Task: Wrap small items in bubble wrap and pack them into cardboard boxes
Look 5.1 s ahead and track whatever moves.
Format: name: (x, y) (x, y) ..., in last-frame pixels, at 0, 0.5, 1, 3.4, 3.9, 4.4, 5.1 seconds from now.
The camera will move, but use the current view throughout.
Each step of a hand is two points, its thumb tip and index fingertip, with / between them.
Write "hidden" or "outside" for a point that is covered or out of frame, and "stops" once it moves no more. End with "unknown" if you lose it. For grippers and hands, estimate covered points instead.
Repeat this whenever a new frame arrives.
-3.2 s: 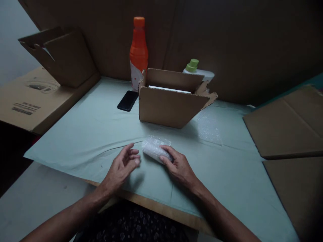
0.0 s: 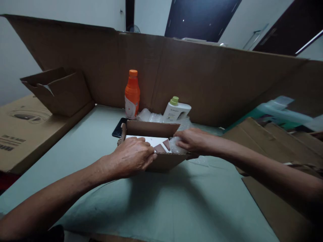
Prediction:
small bubble wrap roll: (177, 145) (173, 146) (176, 146) (33, 88) (33, 88) (33, 88) hidden
cardboard box containing a white product box: (154, 148) (154, 149) (159, 151) (31, 129) (21, 119) (14, 114) (85, 118)
left hand: (154, 155)/(145, 159) (153, 154)/(145, 161) (155, 153)/(146, 159) (36, 160)/(8, 149) unknown
right hand: (176, 143)/(176, 145) (179, 146)/(179, 150) (179, 141)/(174, 140) (68, 126)/(74, 111) (58, 129)/(57, 113) (91, 149)/(87, 145) (157, 204)/(150, 191)

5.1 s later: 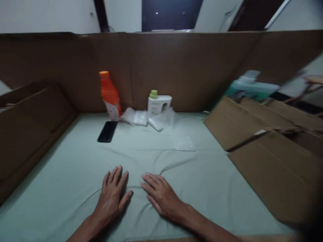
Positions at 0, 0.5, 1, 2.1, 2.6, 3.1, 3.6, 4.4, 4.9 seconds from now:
cardboard box containing a red snack bag: (278, 175) (229, 177) (175, 180) (142, 143) stops
flat bubble wrap sheet: (184, 136) (184, 136) (184, 136) (187, 138) (173, 207) (173, 207) (165, 207) (86, 179) (76, 177)
long bubble wrap strip: (160, 121) (160, 121) (160, 121) (160, 121) (160, 121) (172, 120) (221, 155) (227, 168) (179, 199)
left hand: (128, 189)/(128, 174) (155, 198)/(157, 179) (146, 204)/(131, 172) (128, 165)/(123, 161) (126, 188)/(118, 169) (133, 194)/(130, 176) (129, 195)/(132, 181) (74, 164)/(66, 155) (145, 218)/(150, 200)

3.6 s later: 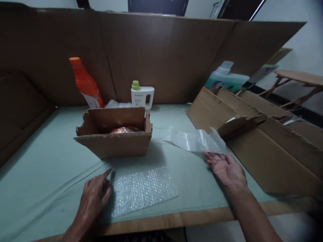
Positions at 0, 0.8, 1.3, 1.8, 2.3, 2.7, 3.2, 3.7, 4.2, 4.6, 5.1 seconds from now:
cardboard box containing a red snack bag: (116, 134) (116, 134) (116, 134) (116, 134) (116, 134) (127, 117) stops
flat bubble wrap sheet: (142, 191) (61, 173) (50, 173) stops
long bubble wrap strip: (196, 141) (199, 152) (153, 183) (151, 179) (131, 182) (131, 182) (140, 194) (124, 221) (117, 188) (120, 180) (121, 178)
left hand: (108, 184)/(112, 171) (44, 159)/(35, 150) (120, 203)/(125, 186) (108, 189)/(105, 182) (98, 168)/(90, 153) (112, 139)/(108, 128) (104, 178)/(107, 177) (111, 198)/(126, 176) (123, 194)/(120, 172) (123, 205)/(126, 186) (124, 199)/(128, 181)
right hand: (222, 147)/(213, 153) (185, 153)/(181, 152) (126, 208)/(121, 195) (184, 174)/(184, 165) (152, 161)/(154, 148) (146, 132)/(148, 126) (176, 190)/(175, 184) (153, 241)/(147, 237) (148, 211)/(141, 198) (141, 196)/(135, 192) (143, 192)/(138, 184)

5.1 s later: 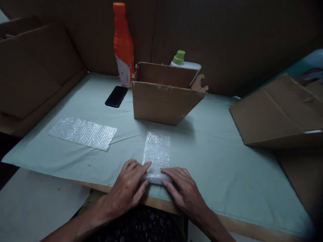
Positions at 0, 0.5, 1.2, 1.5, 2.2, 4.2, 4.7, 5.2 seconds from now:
cardboard box containing a red snack bag: (166, 95) (166, 95) (166, 95) (166, 95) (162, 104) (65, 77) (70, 70) (74, 63)
long bubble wrap strip: (156, 159) (156, 167) (151, 171) (160, 168) hidden (53, 82) (53, 82) hidden
left hand: (145, 177)/(152, 162) (147, 177)/(154, 158) (143, 173)/(138, 150) (152, 168)/(155, 138) (128, 119)/(141, 115) unknown
right hand: (166, 178)/(162, 168) (165, 175)/(159, 167) (158, 173)/(156, 164) (169, 174)/(163, 170) unknown

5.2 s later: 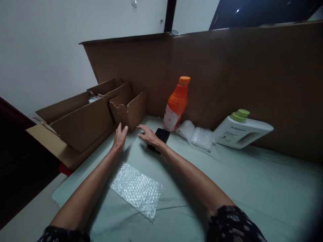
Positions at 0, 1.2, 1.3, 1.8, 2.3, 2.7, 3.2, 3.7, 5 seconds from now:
flat bubble wrap sheet: (134, 188) outside outside outside outside stops
folded bubble wrap sheet: (202, 138) (202, 138) (202, 138) (205, 141) (270, 209) (275, 216) outside (260, 238) hidden
black smartphone: (160, 138) (162, 142) (164, 144) stops
right hand: (136, 135)/(134, 129) (242, 238)/(231, 225) (241, 238)/(229, 224) (215, 167)/(207, 159) (299, 234)/(278, 219) (302, 241)/(292, 228) outside (295, 226)/(297, 231) unknown

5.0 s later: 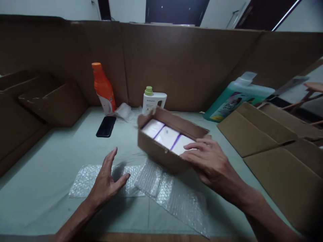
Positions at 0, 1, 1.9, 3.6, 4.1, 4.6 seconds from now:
flat bubble wrap sheet: (108, 182) (110, 180) (122, 184) (131, 113) (136, 129) (134, 127)
folded bubble wrap sheet: (172, 195) (159, 186) (206, 174) stops
cardboard box containing white and purple packs: (171, 140) (138, 137) stops
left hand: (126, 171)/(117, 148) (86, 177)/(84, 165) (104, 197)/(111, 181) (85, 150)/(94, 136) (114, 126)/(120, 121) (107, 141)/(107, 121)
right hand: (193, 158)/(180, 157) (171, 184)/(171, 178) (145, 193)/(140, 182) (169, 138)/(160, 129) (162, 130)/(163, 131) (185, 123)/(181, 124)

